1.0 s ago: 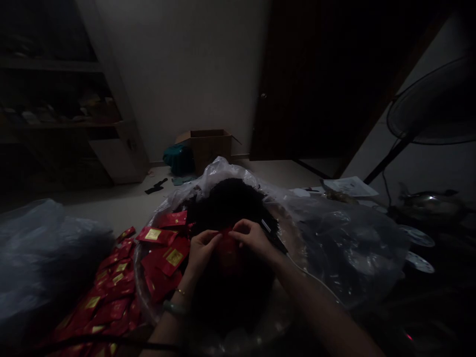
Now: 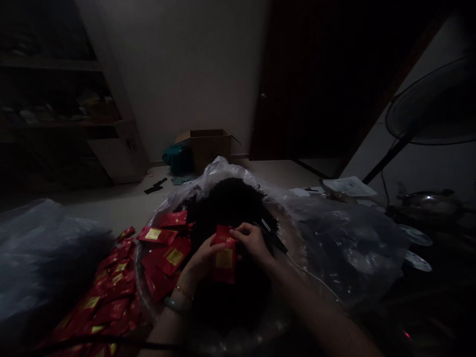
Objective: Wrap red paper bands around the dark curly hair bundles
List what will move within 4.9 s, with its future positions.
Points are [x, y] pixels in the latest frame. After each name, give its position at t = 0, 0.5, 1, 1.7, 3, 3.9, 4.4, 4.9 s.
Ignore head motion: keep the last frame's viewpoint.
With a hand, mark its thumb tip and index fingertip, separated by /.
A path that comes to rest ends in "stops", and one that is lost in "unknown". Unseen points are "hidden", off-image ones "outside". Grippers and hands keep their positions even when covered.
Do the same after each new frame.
red packet with gold label: [225, 255] [221, 250] [221, 245] [228, 255] [227, 261] [223, 258] [226, 257] [236, 257]
black corded heat sealer: [271, 235] [272, 232] [271, 222] [244, 239] [242, 238] [251, 228] [247, 231] [251, 233]
left hand: [228, 244]/[231, 234] [226, 238]/[228, 233] [230, 240]/[228, 236] [240, 258]/[239, 249] [221, 231]/[234, 244] [230, 240]/[228, 235] [225, 233]/[228, 239] [226, 235]/[230, 237]
right hand: [228, 232]/[235, 235] [262, 230]/[264, 224] [262, 220]/[262, 220] [237, 243]/[233, 238] [235, 241]/[233, 238] [243, 231]/[241, 226] [241, 231]/[239, 231] [237, 234]/[236, 236]

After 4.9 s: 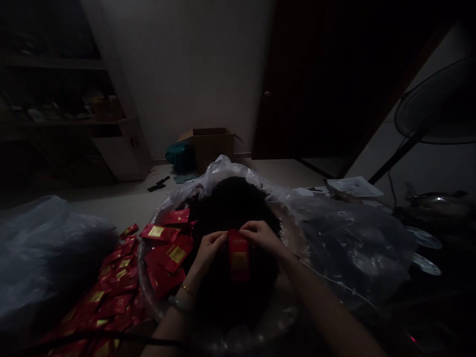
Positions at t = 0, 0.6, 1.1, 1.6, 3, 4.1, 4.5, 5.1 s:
red packet with gold label: [238, 256] [239, 257] [118, 231] hidden hidden hidden hidden hidden
black corded heat sealer: [253, 232] hidden hidden [281, 250] stops
red packet with gold label: [178, 253] [178, 253] [178, 253] [191, 239] [226, 246] [230, 253] [232, 251] [226, 249]
left hand: [228, 234]/[232, 235] [225, 233]/[230, 234] [190, 243]/[194, 240] [198, 234]/[203, 231] [224, 235]/[225, 239] [230, 241]/[237, 258] [236, 258]/[239, 255] [235, 250]/[235, 256]
right hand: [239, 233]/[238, 235] [243, 237]/[243, 239] [240, 242]/[231, 218] [235, 237]/[230, 220] [227, 254]/[226, 250] [231, 247]/[234, 258] [233, 259]/[237, 268] [233, 255]/[221, 255]

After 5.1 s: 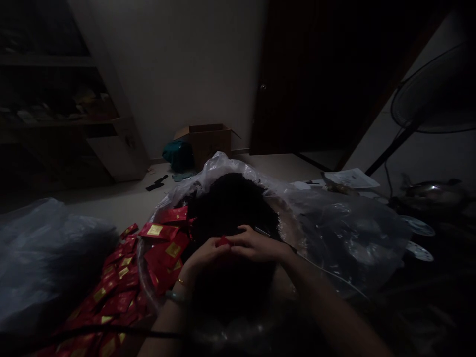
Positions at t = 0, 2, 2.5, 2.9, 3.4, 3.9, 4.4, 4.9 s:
red packet with gold label: [223, 245] [215, 239] [212, 238] [210, 238] [220, 235] [223, 236] [226, 242] [219, 238]
left hand: [233, 246]/[234, 251] [216, 227]/[222, 231] unknown
right hand: [231, 251]/[220, 251] [236, 194]/[223, 199] [221, 204]/[204, 213] [228, 204]/[218, 206] [224, 231]/[223, 232] [237, 214]/[232, 213] [234, 233]/[226, 232] [229, 236]/[222, 228]

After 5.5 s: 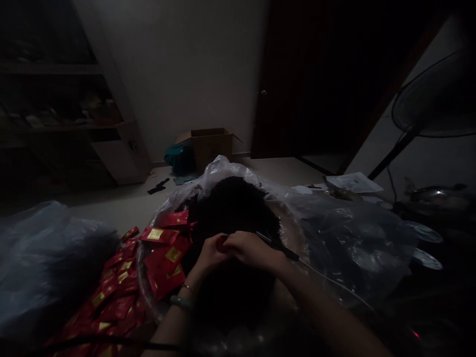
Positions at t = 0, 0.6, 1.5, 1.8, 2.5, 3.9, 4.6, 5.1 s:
black corded heat sealer: [279, 247] [279, 247] [279, 247] [279, 247] [279, 247] [279, 247] [279, 247] [268, 241]
red packet with gold label: [222, 245] [225, 247] [230, 249] [229, 248] [229, 250] [230, 251] [225, 252] [219, 247]
left hand: [234, 252]/[232, 242] [226, 242]/[213, 248] [230, 248]/[227, 248] [228, 244]/[227, 246] [225, 236]/[220, 224] [227, 238]/[229, 236] [233, 243]/[235, 238] [227, 237]/[228, 228]
right hand: [228, 250]/[223, 252] [228, 249]/[225, 241] [238, 248]/[237, 245] [236, 244]/[234, 241] [230, 236]/[230, 231] [229, 236]/[233, 235] [232, 228]/[230, 227] [268, 251]/[262, 240]

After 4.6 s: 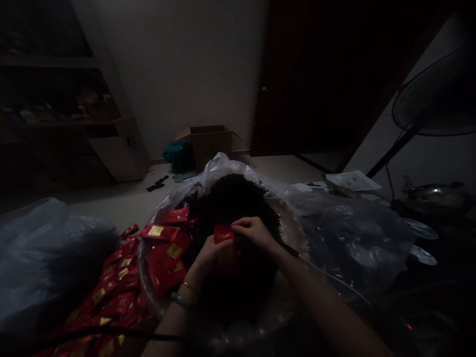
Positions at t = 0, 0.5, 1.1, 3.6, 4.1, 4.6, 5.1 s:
black corded heat sealer: [283, 246] [268, 238] [244, 235] [241, 228] [241, 228] [240, 228] [242, 232]
left hand: [234, 240]/[235, 235] [228, 234]/[229, 225] [242, 249]/[241, 247] [223, 228]/[240, 243] [222, 228]/[241, 243] [224, 228]/[236, 239] [234, 236]/[235, 239]
right hand: [232, 225]/[231, 224] [268, 248]/[262, 237] [237, 242]/[230, 237] [235, 232]/[231, 230] [235, 232]/[231, 232] stops

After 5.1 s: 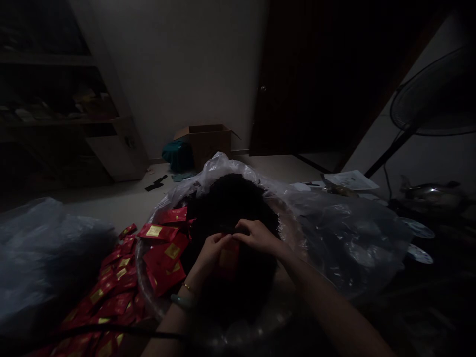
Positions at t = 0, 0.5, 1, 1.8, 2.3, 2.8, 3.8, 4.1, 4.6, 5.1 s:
black corded heat sealer: [241, 232] [277, 234] [285, 245] stops
red packet with gold label: [228, 257] [225, 251] [233, 252] [91, 221] hidden hidden hidden hidden hidden hidden
red packet with gold label: hidden hidden hidden hidden [178, 256] [188, 235] [219, 242] [218, 242] [219, 240] [195, 243]
left hand: [232, 235]/[234, 239] [226, 230]/[225, 233] [226, 230]/[229, 237] [184, 239]/[186, 237] [184, 243]/[184, 239] [193, 234]/[194, 227] [221, 235]/[216, 225] [219, 234]/[214, 231] [219, 233]/[214, 231] [204, 232]/[200, 224]
right hand: [234, 235]/[233, 231] [269, 240]/[272, 231] [230, 231]/[230, 233] [244, 228]/[240, 207] [242, 238]/[234, 226] [240, 234]/[232, 223] [231, 228]/[225, 213] [231, 226]/[225, 220] [232, 225]/[227, 223] [240, 219]/[244, 224]

